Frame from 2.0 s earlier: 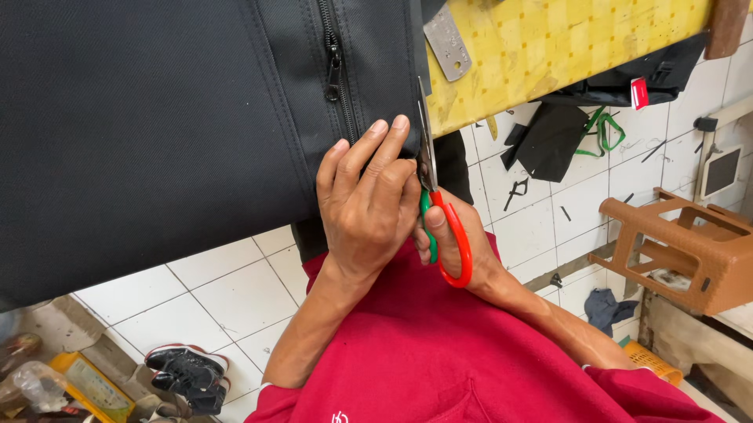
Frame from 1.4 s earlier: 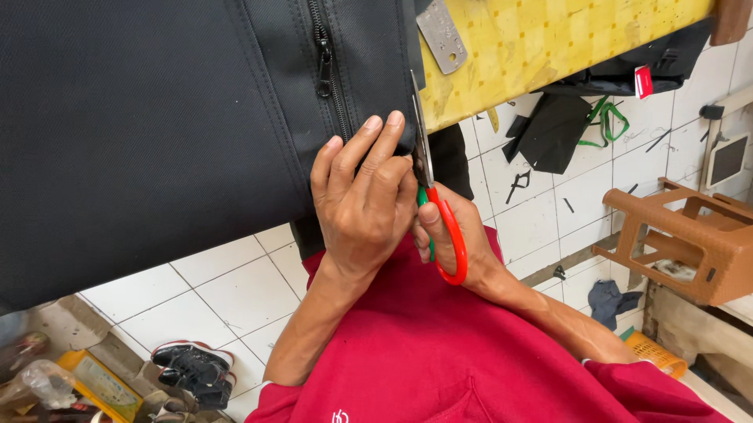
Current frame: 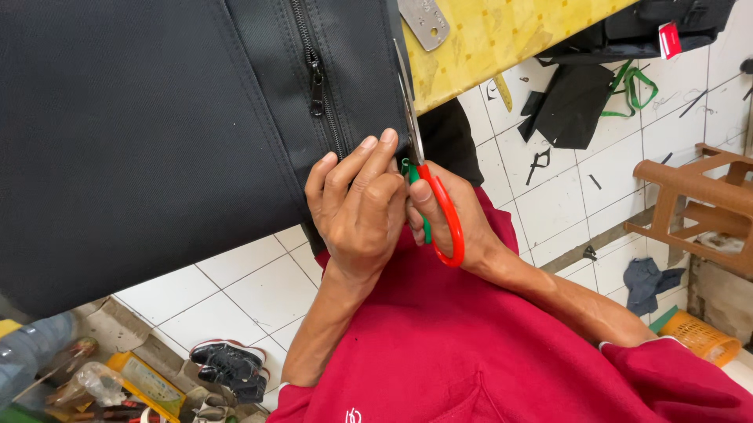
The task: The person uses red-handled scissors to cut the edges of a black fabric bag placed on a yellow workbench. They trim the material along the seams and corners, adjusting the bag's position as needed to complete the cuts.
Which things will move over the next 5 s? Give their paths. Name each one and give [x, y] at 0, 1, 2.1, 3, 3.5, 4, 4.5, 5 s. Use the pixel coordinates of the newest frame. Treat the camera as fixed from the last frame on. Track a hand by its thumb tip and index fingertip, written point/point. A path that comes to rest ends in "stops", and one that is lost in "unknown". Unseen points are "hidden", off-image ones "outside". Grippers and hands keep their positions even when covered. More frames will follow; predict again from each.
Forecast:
red and green handled scissors: [420, 165] [423, 159] [428, 157] [429, 160] [428, 159] [430, 156] stops
left hand: [393, 163]/[400, 191] [404, 181]/[405, 214] [416, 190]/[408, 221] [415, 196]/[410, 226] [417, 195]/[409, 226] [416, 198]/[411, 231] [409, 200]/[412, 230] [408, 208]/[413, 237]
right hand: [415, 188]/[406, 215] [418, 182]/[406, 207] [419, 183]/[408, 205] [426, 186]/[407, 202] [420, 188]/[409, 207] [423, 181]/[411, 207] [420, 183]/[413, 207] [422, 173]/[415, 204]

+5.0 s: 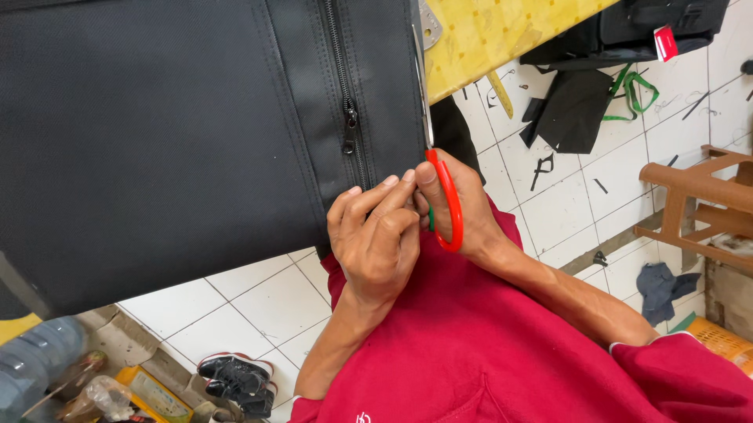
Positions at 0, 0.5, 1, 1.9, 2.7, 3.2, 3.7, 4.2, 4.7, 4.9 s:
red and green handled scissors: [431, 147] [433, 133] [436, 139] [438, 138] [447, 128] [452, 127] [458, 122] [465, 116] stops
black zippered fabric bag: [200, 120] [204, 119] [204, 114] [212, 117] [220, 124] [224, 126] stops
left hand: [408, 201]/[413, 229] [412, 207]/[417, 238] [414, 219]/[419, 250] [416, 223]/[421, 254] [420, 238]/[425, 269] [421, 247]/[426, 277] [424, 256]/[427, 286] [417, 260]/[424, 291] [419, 264]/[427, 288] [431, 266]/[435, 274]
right hand: [421, 168]/[415, 200] [424, 157]/[421, 188] [428, 161]/[425, 193] [433, 155]/[435, 189] [443, 145]/[442, 183] [446, 148]/[442, 183] [457, 144]/[447, 175] [460, 137]/[454, 174] [435, 146]/[446, 161] [434, 152]/[467, 162]

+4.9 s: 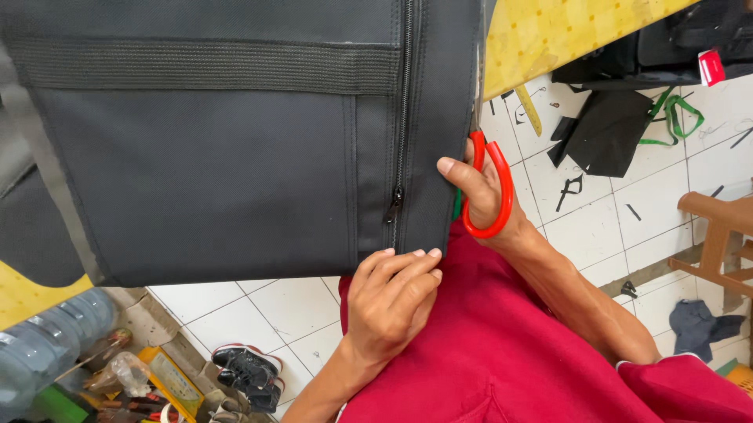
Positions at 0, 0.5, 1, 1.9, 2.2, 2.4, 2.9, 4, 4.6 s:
red and green handled scissors: [476, 130] [478, 131] [477, 125] [478, 120] [479, 120] [478, 121] [479, 122] [484, 154] [486, 149]
black zippered fabric bag: [254, 132] [249, 112] [242, 101] [239, 101] [244, 106] [242, 117] [231, 116] [258, 130] [255, 125]
left hand: [433, 276]/[436, 285] [424, 75]/[427, 23] [422, 75]/[421, 24] [426, 78]/[420, 38] [428, 89]/[427, 45] [423, 91]/[421, 71] [336, 94]/[327, 65] [434, 141]/[436, 121] [433, 140]/[435, 120]
right hand: [445, 168]/[477, 179] [447, 167]/[480, 184] [467, 146]/[477, 180] [469, 138]/[466, 173] [469, 140]/[466, 174] [473, 140]/[468, 178] [471, 139]/[465, 185] [476, 174]/[466, 200] [480, 169]/[470, 197]

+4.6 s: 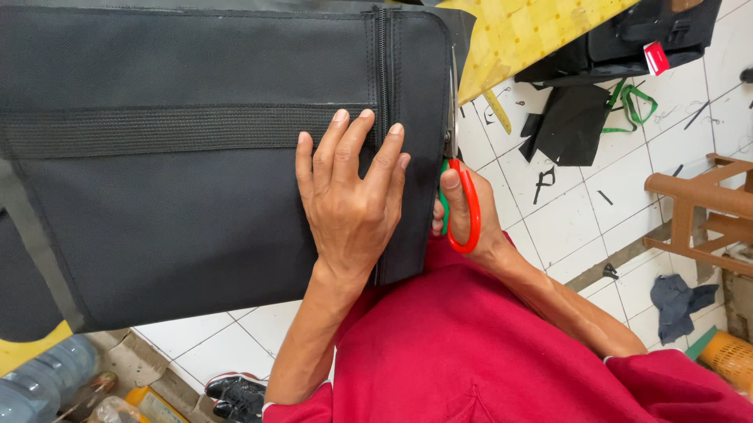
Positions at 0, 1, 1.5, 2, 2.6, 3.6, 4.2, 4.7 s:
red and green handled scissors: [453, 157] [460, 142] [459, 136] [460, 136] [468, 127] [505, 103] [518, 91] [528, 92]
black zippered fabric bag: [224, 159] [225, 157] [225, 156] [226, 155] [226, 154] [222, 156] [207, 169] [263, 152]
left hand: [401, 156]/[400, 137] [400, 155]/[399, 136] [401, 154]/[401, 137] [402, 155]/[401, 137] [400, 155]/[400, 137] [400, 156]/[400, 138] [336, 227]/[334, 216] [198, 305]/[222, 262]
right hand: [450, 178]/[444, 204] [462, 163]/[442, 183] [458, 158]/[441, 178] [459, 158]/[441, 177] [473, 150]/[454, 172] [508, 127]/[503, 156] [524, 113]/[530, 143] [536, 114]/[534, 143]

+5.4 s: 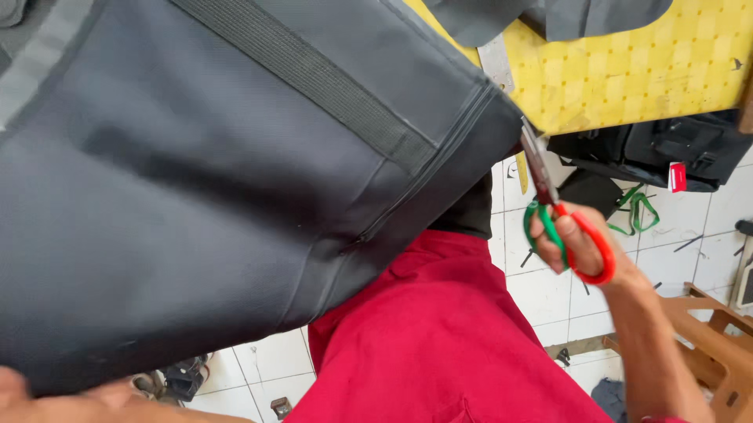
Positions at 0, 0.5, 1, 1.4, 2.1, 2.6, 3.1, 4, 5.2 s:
red and green handled scissors: [552, 203] [463, 250] [464, 250] [462, 254] [456, 241] [465, 242] [472, 244] [476, 244] [476, 237]
black zippered fabric bag: hidden hidden [255, 112] [249, 132] [276, 128] [278, 136] [281, 150] [282, 155] [282, 161]
right hand: [559, 225]/[535, 241] [463, 276]/[443, 277] [459, 274]/[445, 276] [457, 277]/[443, 280] [449, 263]/[433, 267] [461, 263]/[441, 269] [471, 267]/[451, 271] [474, 270]/[458, 274] [472, 261]/[459, 267]

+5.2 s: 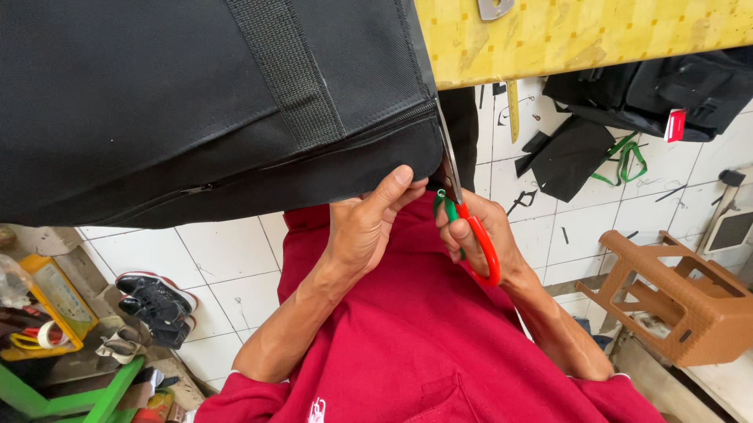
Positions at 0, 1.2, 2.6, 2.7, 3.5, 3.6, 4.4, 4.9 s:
black zippered fabric bag: [214, 103] [234, 124] [249, 132] [246, 131] [242, 129] [244, 130] [246, 131] [256, 145]
left hand: [407, 181]/[400, 159] [411, 187]/[403, 166] [408, 190]/[405, 176] [408, 191]/[405, 177] [410, 189]/[405, 175] [409, 190]/[405, 178] [409, 195]/[408, 182] [410, 205]/[408, 187]
right hand: [451, 230]/[437, 233] [446, 220]/[435, 222] [460, 230]/[428, 223] [463, 231]/[429, 224] [450, 230]/[435, 229] [450, 232]/[431, 226] [438, 220]/[430, 224] [439, 222]/[431, 224]

